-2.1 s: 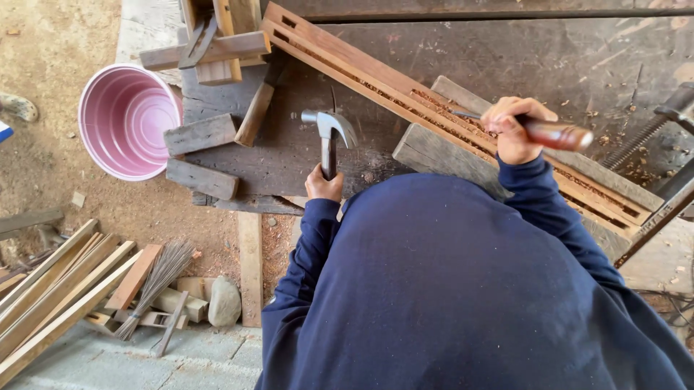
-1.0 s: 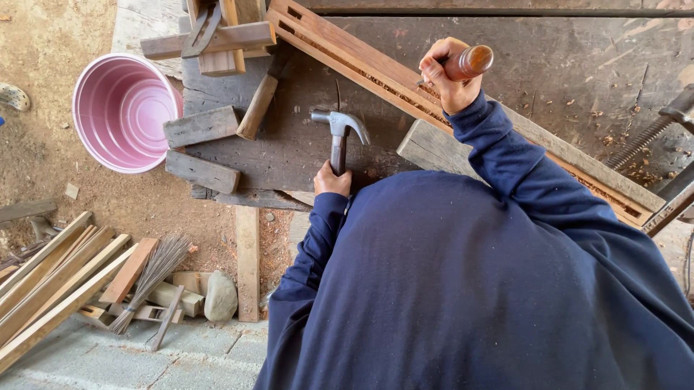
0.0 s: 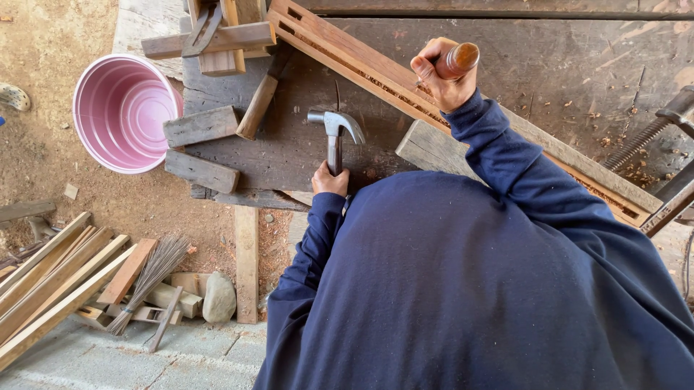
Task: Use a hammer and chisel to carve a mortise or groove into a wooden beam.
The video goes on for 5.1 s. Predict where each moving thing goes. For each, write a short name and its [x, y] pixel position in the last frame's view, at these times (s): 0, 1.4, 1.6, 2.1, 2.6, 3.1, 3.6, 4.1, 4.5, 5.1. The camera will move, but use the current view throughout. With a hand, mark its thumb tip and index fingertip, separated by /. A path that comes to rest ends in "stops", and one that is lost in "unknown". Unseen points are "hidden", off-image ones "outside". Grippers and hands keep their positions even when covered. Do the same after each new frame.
claw hammer: [334, 138] [318, 25] [398, 64] [376, 79] [374, 75] [340, 53] [332, 115] [336, 136] stops
wooden-handled chisel: [450, 65] [410, 69] [408, 69] [403, 68] [403, 68] [385, 56] [483, 97] [546, 125] [507, 88] [502, 88]
left hand: [343, 168]/[337, 168] [324, 85]/[313, 89] [358, 129]/[348, 113] [366, 127]/[356, 124] [366, 121]/[353, 124] [340, 106]/[330, 107] [339, 158]/[330, 162] [343, 166]/[329, 167] [350, 162]/[334, 163] [350, 164]/[336, 163]
right hand: [412, 61]/[421, 65] [394, 85]/[392, 81] [403, 59]/[399, 70] [378, 89]/[373, 68] [382, 83]/[377, 57] [365, 84]/[365, 78] [445, 96]/[448, 99] [516, 115]/[520, 117] [474, 82]/[475, 88] [472, 77]/[473, 84]

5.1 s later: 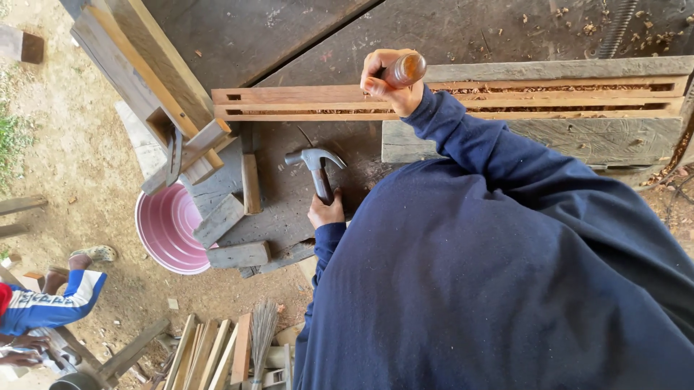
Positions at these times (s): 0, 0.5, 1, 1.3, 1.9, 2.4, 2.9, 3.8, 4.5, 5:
claw hammer: [317, 169] [319, 168] [319, 168] [308, 174] [236, 158] [246, 160] [260, 160] [306, 104] [287, 115] [304, 112]
wooden-handled chisel: [397, 74] [393, 71] [391, 73] [371, 91] [358, 75] [339, 108] [327, 99] [335, 100] [325, 102] [334, 107]
left hand: [338, 188]/[327, 193] [340, 188]/[329, 193] [338, 188]/[328, 192] [331, 191]/[324, 197] [279, 176]/[268, 173] [296, 175]/[290, 175] [306, 177]/[299, 178] [306, 156]/[288, 163] [301, 166]/[280, 171] [303, 168]/[284, 170]
right hand: [362, 84]/[372, 84] [360, 76]/[369, 82] [356, 80]/[365, 84] [339, 103]/[348, 100] [333, 92]/[341, 93] [332, 134]/[333, 127] [321, 115]/[323, 112] [325, 110]/[319, 99] [325, 118]/[316, 109] [326, 117]/[318, 101]

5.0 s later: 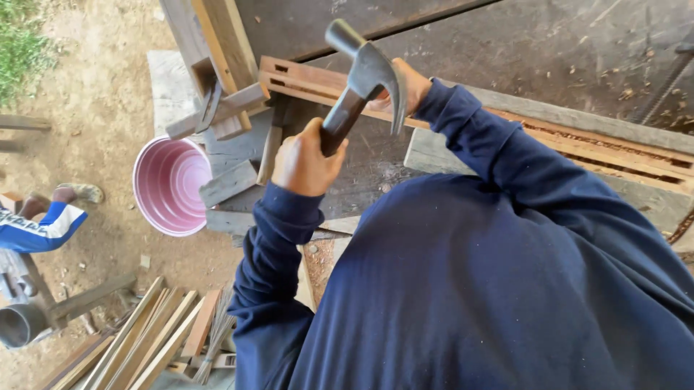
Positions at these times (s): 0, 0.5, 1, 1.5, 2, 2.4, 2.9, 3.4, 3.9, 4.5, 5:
claw hammer: [361, 87] [361, 84] [324, 153] [338, 160] [340, 161] [340, 159] [336, 159] [332, 154] stops
wooden-handled chisel: [382, 95] [378, 97] [374, 88] [370, 88] [341, 79] [337, 69] [445, 75] [601, 122] [606, 119] [621, 157] outside
left hand: [345, 140]/[326, 138] [343, 135]/[328, 137] [338, 178]/[325, 186] [348, 180]/[333, 190] [347, 181]/[331, 192] [345, 181]/[330, 192] [342, 180]/[326, 190] [340, 177]/[323, 185] stops
right hand: [372, 102]/[368, 86] [366, 108]/[375, 104] [362, 105]/[362, 95] [360, 102]/[359, 94] [331, 103]/[349, 99] [323, 94]/[333, 92] [411, 88]/[423, 91] [575, 115]/[566, 123] [573, 108]/[570, 115] [589, 149]/[594, 144] outside

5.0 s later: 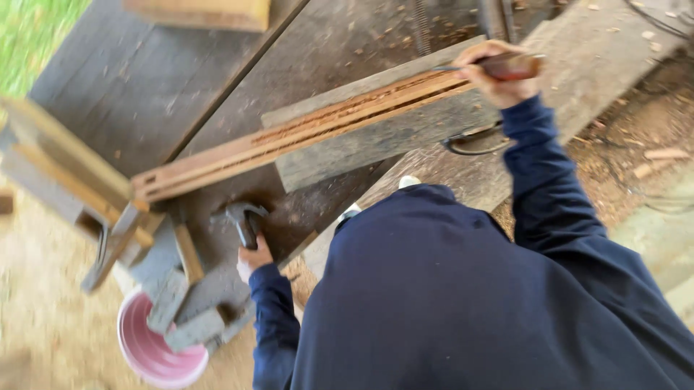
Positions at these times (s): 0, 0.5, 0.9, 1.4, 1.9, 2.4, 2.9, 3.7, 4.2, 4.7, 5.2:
claw hammer: [243, 222] [256, 209] [257, 203] [274, 231] [269, 234] [274, 235] [273, 233] [265, 246] [156, 188] [165, 186] [123, 194]
wooden-handled chisel: [497, 67] [364, 124] [350, 132] [403, 96] [352, 114] [302, 128] [278, 119] [234, 137] [222, 157] [230, 167] [231, 162]
left hand: [260, 233]/[252, 249] [277, 224]/[266, 222] [274, 217]/[268, 220] [277, 241]/[276, 251] [271, 244]/[272, 256] [276, 246]/[277, 258] [275, 245]/[276, 259] [284, 259]/[280, 260] [176, 205]/[172, 206] [187, 202]/[179, 203] [167, 205]/[159, 202]
right hand: [465, 67]/[473, 61] [338, 128]/[340, 121] [324, 139]/[325, 132] [374, 100]/[373, 99] [327, 125]/[327, 120] [283, 141]/[279, 138] [260, 137]/[261, 136] [232, 151]/[239, 147] [229, 163]/[229, 159] [233, 172]/[238, 167] [234, 167]/[237, 164]

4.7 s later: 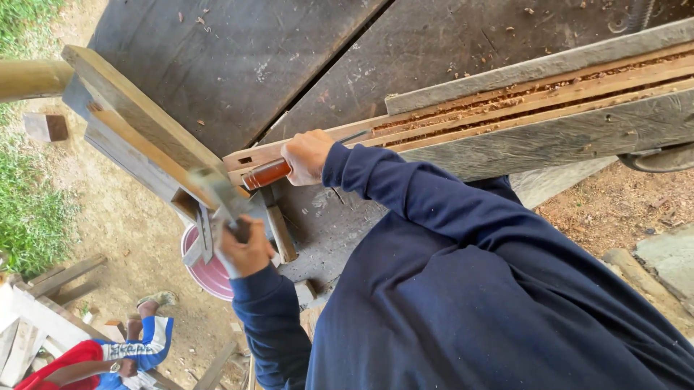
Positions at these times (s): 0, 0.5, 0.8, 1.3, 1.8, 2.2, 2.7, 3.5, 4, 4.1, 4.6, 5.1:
claw hammer: [224, 203] [183, 220] [226, 200] [252, 196] [263, 191] [276, 194] [308, 218] [339, 203] stops
wooden-handled chisel: [288, 166] [290, 162] [290, 158] [295, 162] [300, 165] [306, 162] [449, 95] [393, 115] [375, 111] [373, 112] [359, 114] [346, 119]
left hand: [250, 219]/[242, 221] [231, 226]/[221, 224] [262, 223]/[253, 221] [281, 221]/[271, 221] [285, 218]/[279, 219] [290, 224]/[285, 223] [318, 234]/[311, 235] [347, 226]/[334, 222] stops
right hand: [293, 172]/[297, 164] [294, 169]/[297, 163] [297, 169]/[301, 160] [301, 171]/[305, 163] [305, 173]/[308, 165] [309, 173]/[314, 166] [418, 116]/[416, 115] [369, 133]/[364, 129] [354, 132]/[353, 128] [354, 132]/[352, 129] [341, 137]/[343, 133] [331, 140]/[335, 136]

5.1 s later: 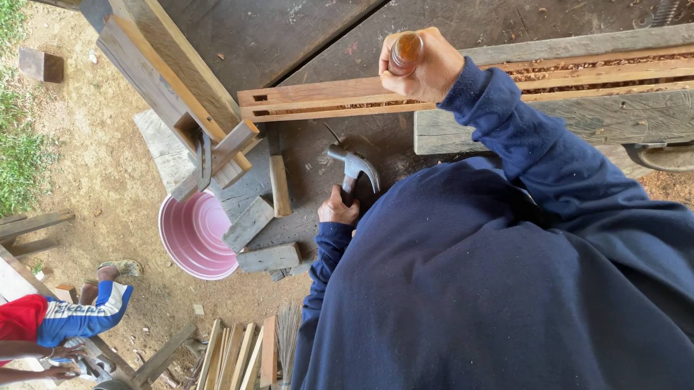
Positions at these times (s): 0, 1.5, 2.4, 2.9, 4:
claw hammer: [351, 173] [334, 100] [259, 131] [128, 158] [298, 142]
wooden-handled chisel: [404, 55] [373, 69] [365, 79] [361, 78] [352, 87]
left hand: [355, 199]/[343, 192] [348, 148]/[320, 156] [311, 157]/[289, 146] [291, 144]/[267, 133] [318, 163]/[310, 163]
right hand: [383, 75]/[388, 73] [370, 101]/[363, 83] [370, 100]/[359, 85] [371, 100]/[360, 87] [366, 105]/[356, 96]

